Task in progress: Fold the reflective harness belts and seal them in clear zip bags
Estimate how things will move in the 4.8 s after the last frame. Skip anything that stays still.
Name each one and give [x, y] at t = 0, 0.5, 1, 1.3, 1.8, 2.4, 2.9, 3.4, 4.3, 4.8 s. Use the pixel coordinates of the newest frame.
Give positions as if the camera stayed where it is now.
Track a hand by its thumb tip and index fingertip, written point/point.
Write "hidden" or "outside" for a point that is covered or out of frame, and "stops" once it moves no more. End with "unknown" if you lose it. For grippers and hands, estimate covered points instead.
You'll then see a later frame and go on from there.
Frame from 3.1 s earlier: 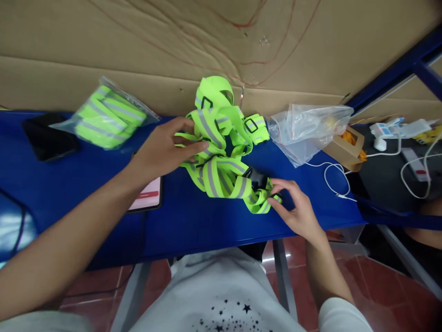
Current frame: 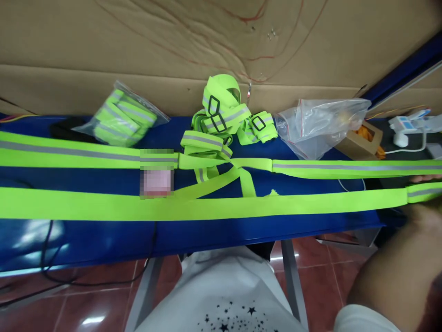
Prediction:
neon reflective harness belt with black buckle: [238, 187] [242, 191] [252, 199] [253, 210] [251, 203] [235, 181] [228, 162] [204, 152] [216, 157] [213, 140]

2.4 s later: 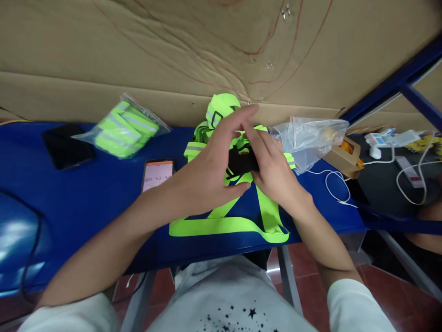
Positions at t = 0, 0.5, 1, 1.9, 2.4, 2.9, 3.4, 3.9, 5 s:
neon reflective harness belt with black buckle: [242, 189] [238, 172] [225, 165] [231, 168] [229, 154] [226, 156] [223, 160] [230, 172] [230, 180]
left hand: [249, 175]/[264, 111] [238, 167]/[239, 118] [230, 154]/[232, 137] [237, 186]/[251, 162] [227, 161]/[239, 135] [241, 140]/[237, 147] [244, 140]/[237, 118] [244, 166]/[242, 157] [239, 174]/[234, 168]
right hand: [256, 162]/[235, 123] [268, 144]/[242, 79] [254, 169]/[237, 72] [265, 113]/[261, 135] [259, 111]/[239, 123] [239, 131]/[237, 137] [225, 133]/[217, 108] [225, 130]/[237, 145] [210, 162]/[219, 142]

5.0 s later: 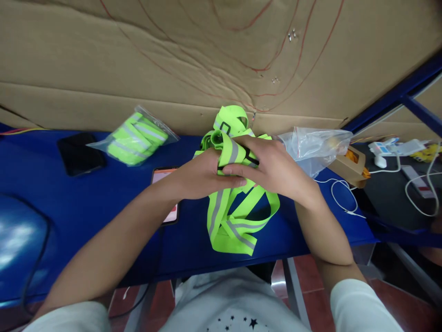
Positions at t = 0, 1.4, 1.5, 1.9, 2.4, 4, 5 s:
neon reflective harness belt with black buckle: [238, 189] [244, 178] [246, 179] [247, 178] [235, 184] [244, 175] [232, 165]
left hand: [247, 183]/[242, 177] [251, 192]/[260, 185] [254, 197]/[265, 193] [255, 197]/[263, 198] [251, 184]/[253, 183] [247, 193]/[254, 139] [230, 156]/[234, 129]
right hand: [220, 172]/[228, 151] [235, 153]/[240, 146] [246, 147]/[251, 155] [246, 138]/[241, 140] [225, 172]/[223, 150] [241, 127]/[225, 141] [237, 166]/[220, 156]

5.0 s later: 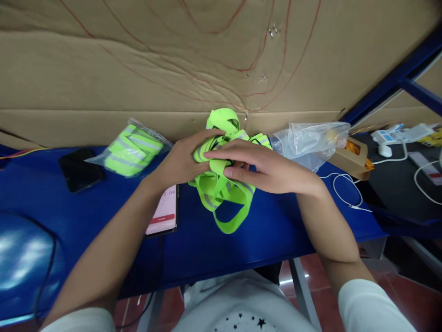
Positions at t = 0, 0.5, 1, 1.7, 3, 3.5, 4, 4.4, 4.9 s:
neon reflective harness belt with black buckle: [222, 171] [213, 151] [197, 140] [201, 142] [208, 147] [203, 151] [210, 153] [211, 156] [202, 149]
left hand: [222, 161]/[223, 133] [212, 147]/[201, 109] [191, 128]/[179, 94] [205, 127]/[190, 104] [200, 122]/[202, 133] [191, 116]/[187, 118] [187, 112]/[202, 130] [194, 143]/[216, 146] [208, 128]/[204, 124]
right hand: [224, 172]/[206, 163] [240, 146]/[231, 132] [224, 155]/[223, 150] [221, 144]/[221, 143] [212, 185]/[206, 170] [213, 184]/[207, 178] [227, 186]/[225, 186] [230, 182]/[222, 175] [236, 143]/[229, 104]

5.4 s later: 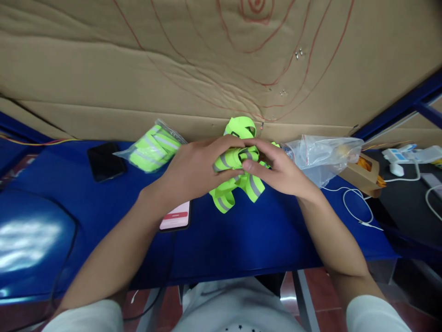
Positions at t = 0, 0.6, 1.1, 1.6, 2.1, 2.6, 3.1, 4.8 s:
neon reflective harness belt with black buckle: [238, 166] [242, 155] [258, 138] [261, 145] [256, 152] [249, 160] [246, 155] [270, 221]
left hand: [245, 171]/[247, 149] [231, 131]/[222, 123] [236, 129]/[239, 138] [247, 140]/[235, 170] [260, 164]/[254, 168] [265, 185]/[264, 169] [255, 175]/[251, 163] [269, 243]/[288, 229]
right hand: [239, 169]/[233, 145] [251, 140]/[245, 141] [269, 143]/[278, 112] [272, 136]/[277, 108] [264, 138]/[265, 114] [257, 144]/[252, 131] [261, 129]/[257, 131] unknown

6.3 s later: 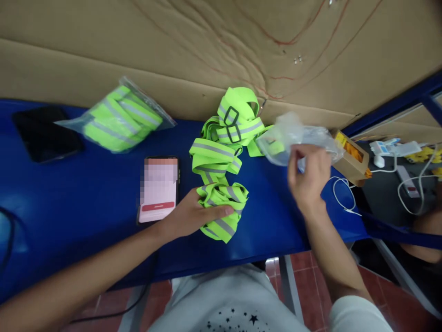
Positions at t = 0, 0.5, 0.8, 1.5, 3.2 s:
neon reflective harness belt with black buckle: [223, 210] [223, 221] [223, 225] [219, 205] [216, 187]
clear zip bag: [298, 143] [236, 169] [237, 174] [227, 164] [191, 154]
left hand: [236, 208]/[231, 197] [239, 229]/[240, 212] [237, 227]/[237, 203] [228, 216]/[220, 180] [230, 204]/[234, 186]
right hand: [297, 150]/[294, 142] [243, 199]/[237, 199] [244, 208]/[235, 209] [244, 209]/[231, 210] [230, 210]/[235, 188]

